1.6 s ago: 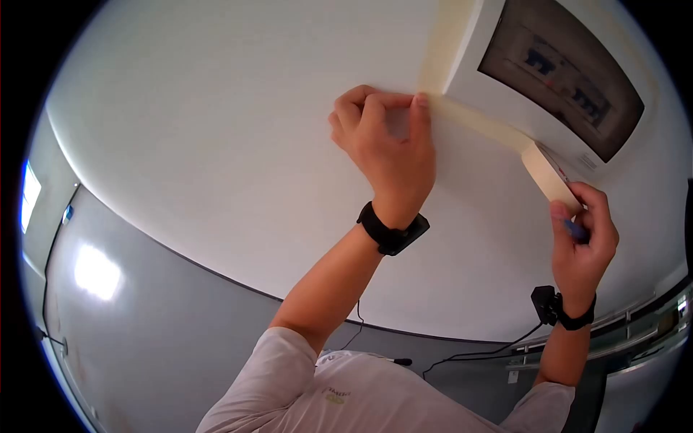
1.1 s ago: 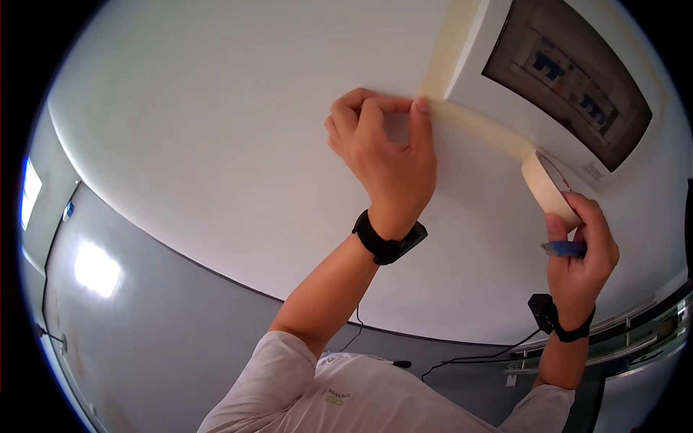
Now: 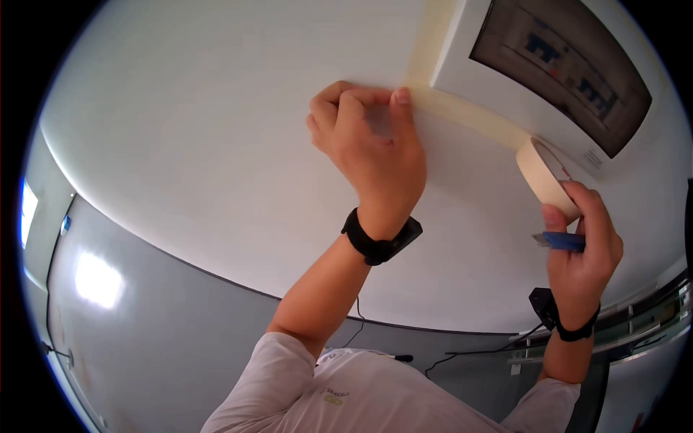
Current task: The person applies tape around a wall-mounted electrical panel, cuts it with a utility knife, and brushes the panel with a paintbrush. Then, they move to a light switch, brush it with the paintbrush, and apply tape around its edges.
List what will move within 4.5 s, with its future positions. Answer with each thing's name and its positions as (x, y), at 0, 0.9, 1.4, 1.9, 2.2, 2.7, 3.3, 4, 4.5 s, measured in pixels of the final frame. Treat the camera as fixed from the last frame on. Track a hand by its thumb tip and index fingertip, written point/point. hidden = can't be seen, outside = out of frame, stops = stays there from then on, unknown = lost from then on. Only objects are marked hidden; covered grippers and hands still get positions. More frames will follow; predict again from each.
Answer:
blue utility knife: (560, 240) (557, 236) (555, 233) (557, 219) (554, 220) (548, 213) (540, 209) (538, 218) (543, 224)
left hand: (403, 87)/(392, 97) (406, 88)/(379, 101) (410, 86)/(383, 95) (406, 83)/(381, 94) (405, 82)/(384, 96) (446, 151)/(437, 98) (477, 167)/(465, 105) (498, 173)/(507, 119) (449, 152)/(416, 93)
right hand: (541, 202)/(567, 183) (538, 198)/(564, 180) (537, 198)/(563, 180) (543, 187)/(568, 175) (542, 188)/(566, 175) (537, 185)/(562, 170) (536, 184)/(562, 168) (532, 189)/(560, 172) (537, 189)/(563, 174)

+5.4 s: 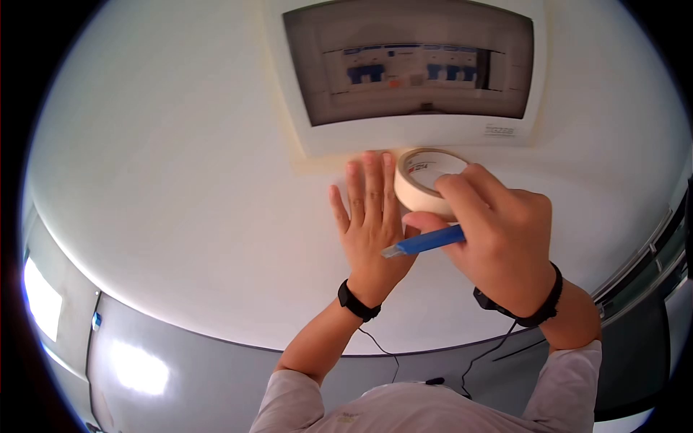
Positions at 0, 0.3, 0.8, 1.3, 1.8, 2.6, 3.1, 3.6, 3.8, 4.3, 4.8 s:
roll of beige masking tape: (433, 183) (429, 184) (426, 186) (521, 181) (555, 189) (555, 175) (545, 171) (563, 176) stops
blue utility knife: (427, 241) (429, 236) (464, 206) (549, 209) (590, 198) (587, 178) (564, 164) (570, 166) stops
left hand: (407, 205)/(387, 154) (416, 195)/(388, 153) (400, 198)/(379, 156) (408, 191)/(372, 148) (414, 191)/(377, 147) (425, 192)/(383, 146) unknown
right hand: (412, 223)/(450, 188) (414, 227)/(455, 191) (458, 224)/(456, 191) (550, 217)/(549, 196) (574, 208)/(580, 191) (560, 190)/(580, 183) (543, 176)/(566, 177) (553, 177)/(582, 180) stops

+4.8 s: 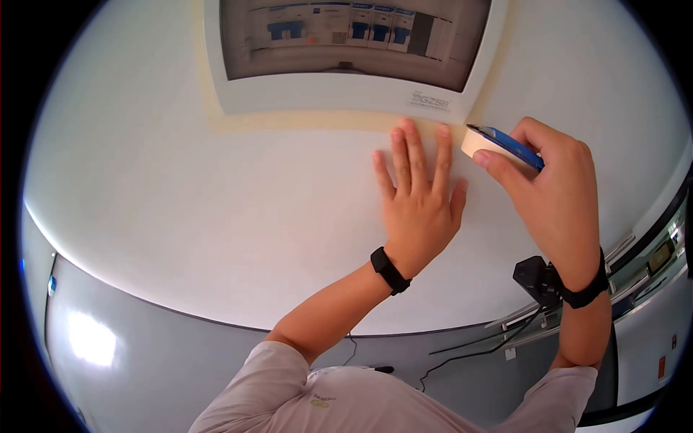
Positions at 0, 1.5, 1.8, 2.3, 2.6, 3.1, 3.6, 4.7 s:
blue utility knife: (509, 145) (531, 160) (530, 164) (528, 164) (525, 169) (527, 164) (538, 179) (552, 185)
left hand: (461, 180)/(440, 126) (270, 155)/(232, 116) (269, 153)/(222, 117) (440, 203)/(448, 143) (441, 188)/(453, 137) (434, 160)/(456, 120) (428, 158)/(447, 121) (440, 168)/(468, 123)
right hand: (481, 151)/(521, 160) (485, 154)/(514, 162) (483, 158)/(507, 160) (483, 159)/(509, 160) (480, 162)/(508, 159) (473, 186)/(511, 166) (509, 190)/(510, 166) (523, 200)/(517, 160)

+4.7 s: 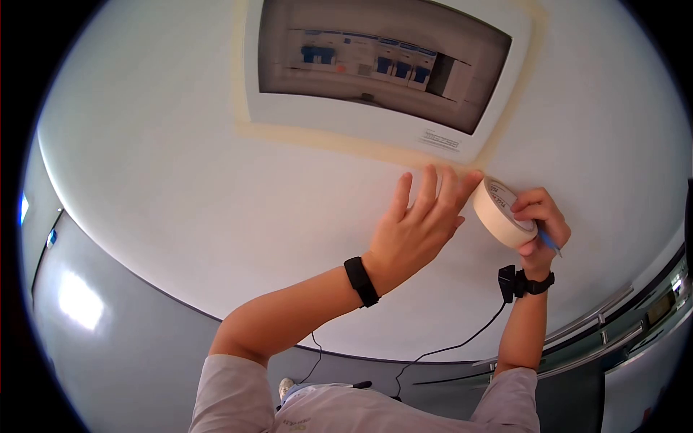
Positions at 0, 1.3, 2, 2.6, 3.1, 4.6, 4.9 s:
roll of beige masking tape: (505, 213) (524, 232) (522, 237) (515, 233) (518, 223) (508, 230) (512, 232)
blue utility knife: (549, 240) (555, 254) (555, 254) (551, 252) (556, 239) (467, 252) (473, 243)
left hand: (446, 209)/(477, 171) (313, 189)/(322, 161) (313, 192)/(296, 153) (482, 270)/(515, 245) (496, 241)/(520, 224) (493, 270)/(503, 250) (498, 268)/(505, 253)
right hand: (517, 252)/(520, 212) (540, 262)/(536, 235) (537, 267)/(533, 236) (527, 271)/(526, 234) (558, 263)/(543, 219) (452, 261)/(463, 261) (473, 248)/(478, 250)

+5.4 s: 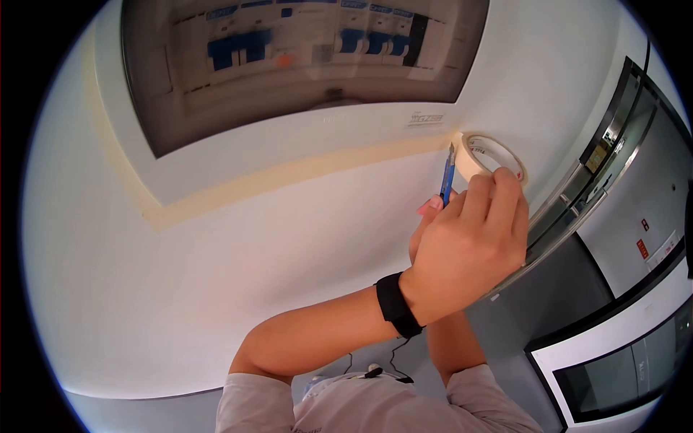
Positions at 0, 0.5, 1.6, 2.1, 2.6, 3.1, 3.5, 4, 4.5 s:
roll of beige masking tape: (491, 162) (491, 163) (493, 163) (495, 160) (495, 160) (494, 161) (499, 158) (543, 198) (441, 237)
blue utility knife: (447, 179) (449, 178) (451, 171) (456, 167) (456, 171) (453, 179) (441, 196) (466, 263) (475, 291)
left hand: (490, 217)/(495, 191) (487, 218)/(493, 190) (489, 217)/(497, 189) (494, 198)/(503, 178) (493, 202)/(501, 180) (491, 201)/(498, 179) (486, 196)/(508, 177) (523, 217)/(539, 200) (419, 230)/(410, 217)
right hand: (463, 186)/(467, 184) (477, 184)/(476, 181) (479, 187)/(473, 186) (486, 185)/(477, 188) (487, 187)/(477, 193) (494, 189)/(482, 194) (446, 210)/(457, 210) (441, 270)/(458, 253) (474, 299)/(475, 291)

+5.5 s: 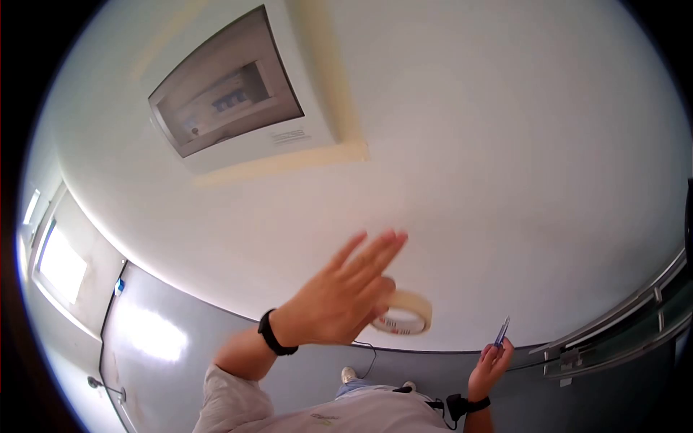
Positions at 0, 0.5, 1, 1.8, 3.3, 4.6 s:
roll of beige masking tape: (401, 313) (335, 348) hidden hidden hidden hidden
blue utility knife: (500, 336) (472, 335) (430, 322) (450, 104) outside hidden
left hand: (379, 301)/(383, 286) (338, 350)/(336, 344) (315, 399)/(311, 397) (310, 398)/(307, 396) (324, 414)/(318, 414) (321, 430)/(315, 430)
right hand: (495, 344)/(497, 335) (470, 343)/(474, 336) (435, 333)/(435, 316) (394, 140)/(442, 158) outside outside

